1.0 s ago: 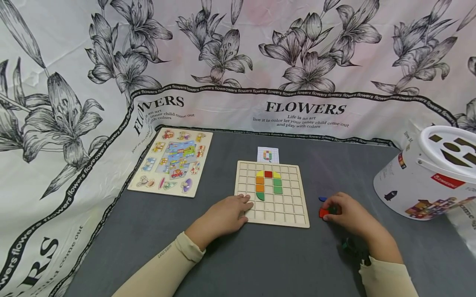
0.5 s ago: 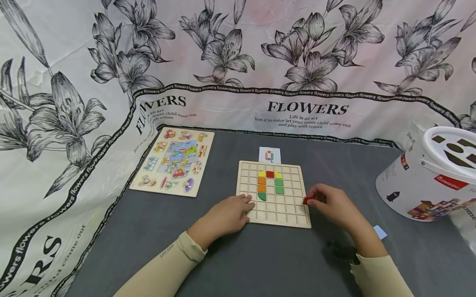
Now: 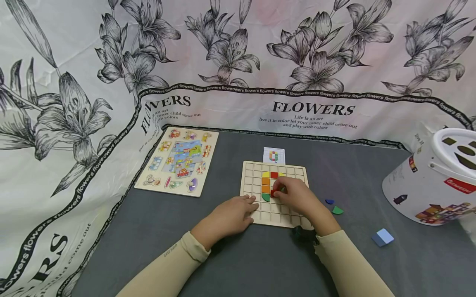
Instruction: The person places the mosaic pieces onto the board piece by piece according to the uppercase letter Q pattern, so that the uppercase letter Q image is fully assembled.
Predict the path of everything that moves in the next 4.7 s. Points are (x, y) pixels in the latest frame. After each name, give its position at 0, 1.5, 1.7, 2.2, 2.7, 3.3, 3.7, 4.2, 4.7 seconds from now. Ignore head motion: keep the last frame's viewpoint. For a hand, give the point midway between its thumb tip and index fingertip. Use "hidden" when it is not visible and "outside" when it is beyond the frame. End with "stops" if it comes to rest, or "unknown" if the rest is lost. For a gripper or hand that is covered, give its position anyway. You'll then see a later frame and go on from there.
green quarter-circle mosaic piece: (338, 210) hidden hidden (338, 210) (304, 196) (284, 199) stops
right hand: (276, 193) (318, 190) (335, 203) (338, 210) (307, 194) (286, 196) (286, 198) (320, 189) (331, 203)

